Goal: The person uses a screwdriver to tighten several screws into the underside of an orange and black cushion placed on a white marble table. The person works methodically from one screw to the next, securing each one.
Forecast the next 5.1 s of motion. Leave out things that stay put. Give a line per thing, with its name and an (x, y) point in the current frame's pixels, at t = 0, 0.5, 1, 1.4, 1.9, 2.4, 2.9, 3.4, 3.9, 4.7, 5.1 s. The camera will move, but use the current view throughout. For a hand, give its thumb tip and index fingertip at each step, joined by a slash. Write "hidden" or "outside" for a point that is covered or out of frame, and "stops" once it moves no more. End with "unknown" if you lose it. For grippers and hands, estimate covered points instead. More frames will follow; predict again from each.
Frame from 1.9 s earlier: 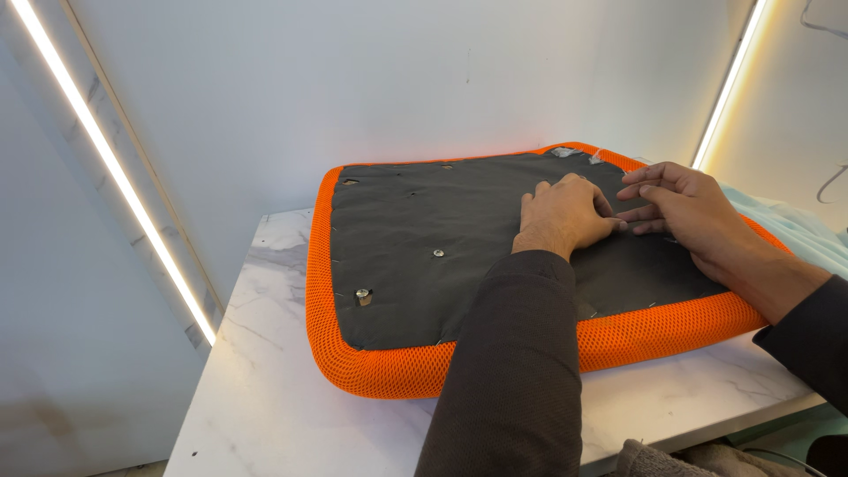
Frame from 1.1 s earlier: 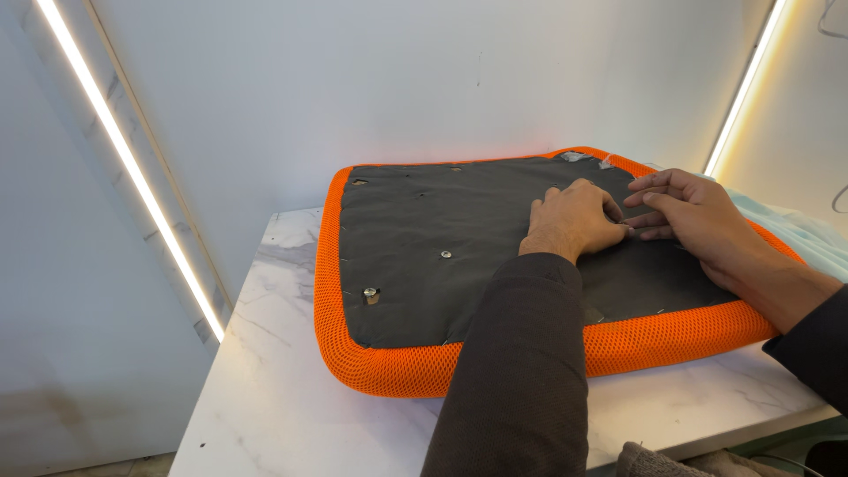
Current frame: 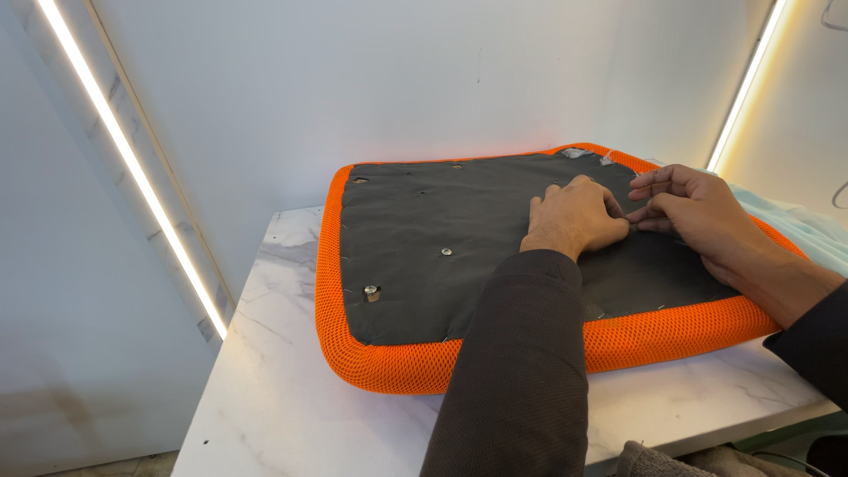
red and black screwdriver: hidden hidden hidden hidden hidden hidden hidden hidden hidden (602, 169) (645, 158)
left hand: (621, 233)/(615, 221) (626, 230)/(616, 222) (625, 231)/(616, 220) (617, 232)/(617, 218) (632, 233)/(616, 219) (627, 228)/(618, 223) (632, 234)/(614, 220) (625, 231)/(619, 219) (629, 231)/(616, 223) (603, 188)/(572, 136) (651, 175)/(604, 117)
right hand: (655, 198)/(637, 187) (651, 200)/(639, 189) (654, 194)/(638, 189) (660, 198)/(638, 190) (660, 196)/(639, 185) (663, 190)/(646, 184) (657, 192)/(641, 191) (658, 195)/(641, 193) (665, 193)/(648, 189) (648, 189)/(639, 189) (661, 148)/(652, 153)

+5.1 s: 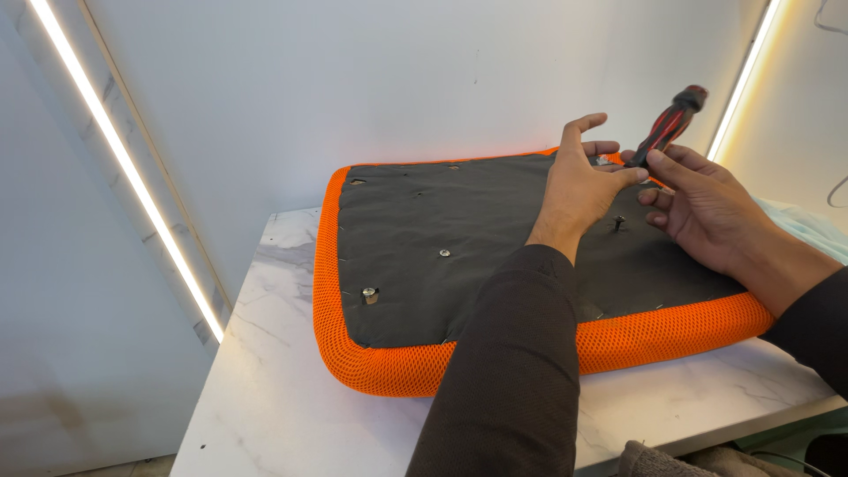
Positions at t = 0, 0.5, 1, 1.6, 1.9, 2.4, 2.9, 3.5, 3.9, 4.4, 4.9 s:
red and black screwdriver: (641, 158) (695, 140) (688, 140) (680, 134) (668, 139) (660, 136) (651, 138) (641, 133) (645, 133) stops
left hand: (647, 175)/(600, 117) (606, 220)/(609, 206) (609, 224)/(623, 213) (612, 216)/(625, 207) (621, 213)/(626, 210) (631, 215)/(619, 206) (628, 212)/(613, 206) (630, 201)/(622, 197) (632, 196)/(625, 195) (632, 202)/(619, 198) (637, 204)/(621, 203)
right hand: (657, 148)/(647, 153) (714, 124)/(717, 119) (698, 126)/(707, 116) (670, 141)/(683, 120) (650, 160)/(658, 138) (647, 164)/(643, 166) (637, 174)/(637, 170) (633, 175)/(632, 168) (635, 175)/(630, 169) (637, 175)/(638, 171) (638, 172)/(642, 167)

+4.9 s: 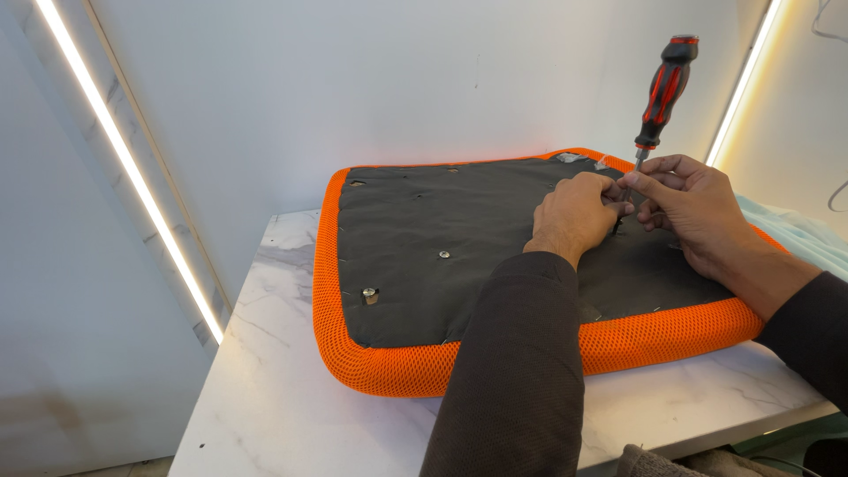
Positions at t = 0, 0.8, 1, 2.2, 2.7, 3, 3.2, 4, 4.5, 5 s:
red and black screwdriver: (647, 139) (648, 139) (648, 138) (634, 146) (581, 180) (538, 179) (534, 185) (589, 209) (589, 209) (527, 204)
left hand: (635, 208)/(619, 208) (633, 207)/(625, 201) (632, 209)/(623, 203) (621, 212)/(623, 203) (599, 152)/(587, 164) (535, 150)/(539, 167) (525, 155)/(506, 171) (561, 189)/(568, 186) (532, 207)/(537, 199) (490, 215)/(492, 210)
right hand: (636, 177)/(639, 172) (633, 183)/(645, 159) (638, 178)/(641, 166) (639, 173)/(628, 171) (599, 216)/(594, 219) (630, 215)/(611, 205) (626, 229)/(603, 221) (611, 231)/(600, 223) (540, 212)/(534, 199) (517, 216)/(534, 199)

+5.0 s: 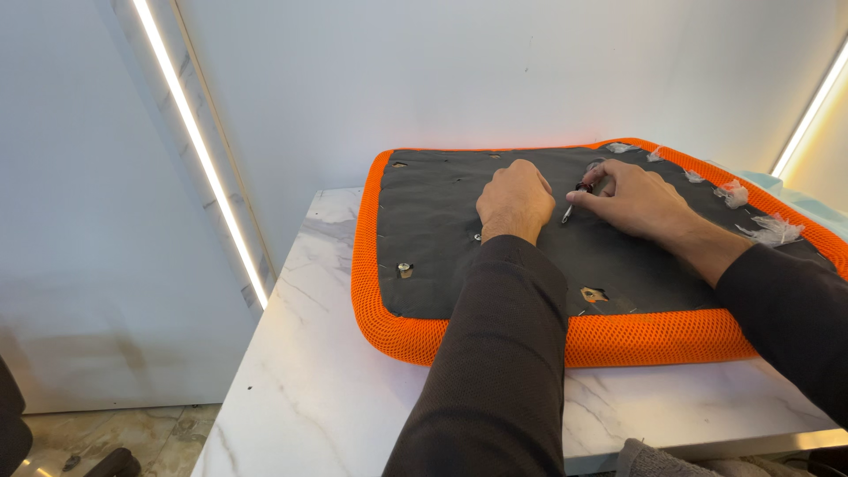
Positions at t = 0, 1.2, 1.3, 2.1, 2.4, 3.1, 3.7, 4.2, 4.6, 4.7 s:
red and black screwdriver: (583, 191) (554, 149) (526, 149) (483, 146) stops
left hand: (545, 198)/(547, 194) (521, 125)/(517, 145) (500, 109)/(499, 123) (482, 110)/(491, 95) (501, 121)/(482, 101) (481, 120)/(494, 114) (478, 110)/(487, 122) (467, 111)/(489, 124) (489, 122)/(485, 134) (496, 119)/(494, 120)
right hand: (573, 201)/(591, 186) (552, 172)/(550, 147) (525, 170)/(522, 145) (482, 179)/(486, 143) (477, 193)/(482, 190) stops

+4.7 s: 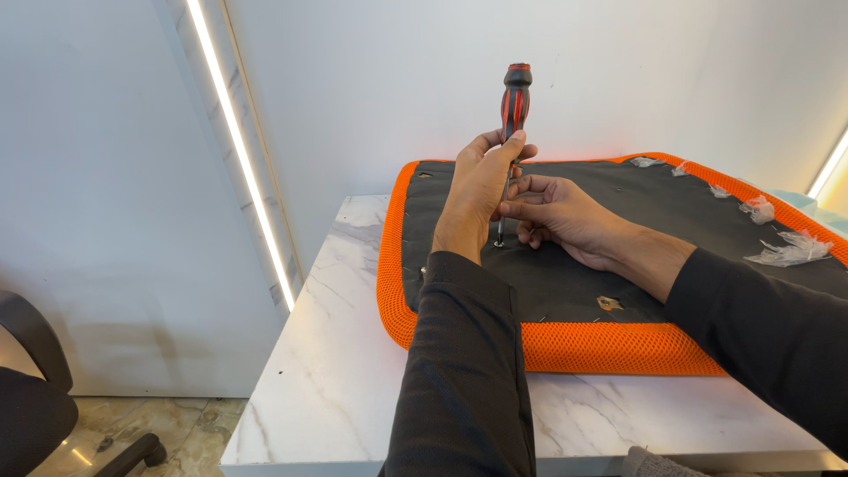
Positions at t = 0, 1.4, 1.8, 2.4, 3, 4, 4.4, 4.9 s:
left hand: (523, 130)/(520, 132) (492, 124)/(512, 128) (491, 123)/(511, 130) (496, 127)/(490, 137) (492, 122)/(505, 124) (510, 127)/(497, 129) (519, 124)/(498, 126) (506, 122)/(506, 133)

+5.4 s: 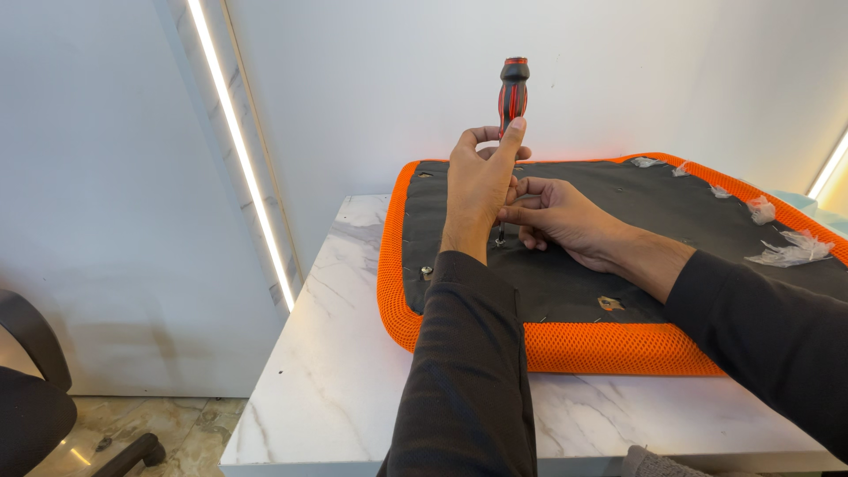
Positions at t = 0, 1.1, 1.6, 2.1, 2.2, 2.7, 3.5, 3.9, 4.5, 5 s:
left hand: (516, 122)/(506, 138) (489, 119)/(510, 133) (491, 122)/(513, 128) (495, 117)/(514, 127) (504, 119)/(504, 128) (500, 117)/(520, 126) (495, 120)/(517, 122) (507, 119)/(502, 130) (495, 116)/(511, 123) (493, 119)/(505, 117)
right hand: (500, 209)/(505, 209) (499, 210)/(499, 211) (500, 213)/(496, 214) (499, 211)/(499, 213) (499, 209)/(499, 213) (499, 215)/(499, 216) (494, 219)/(503, 216) (496, 221)/(501, 215) (495, 236)/(497, 226) (494, 231)/(495, 227)

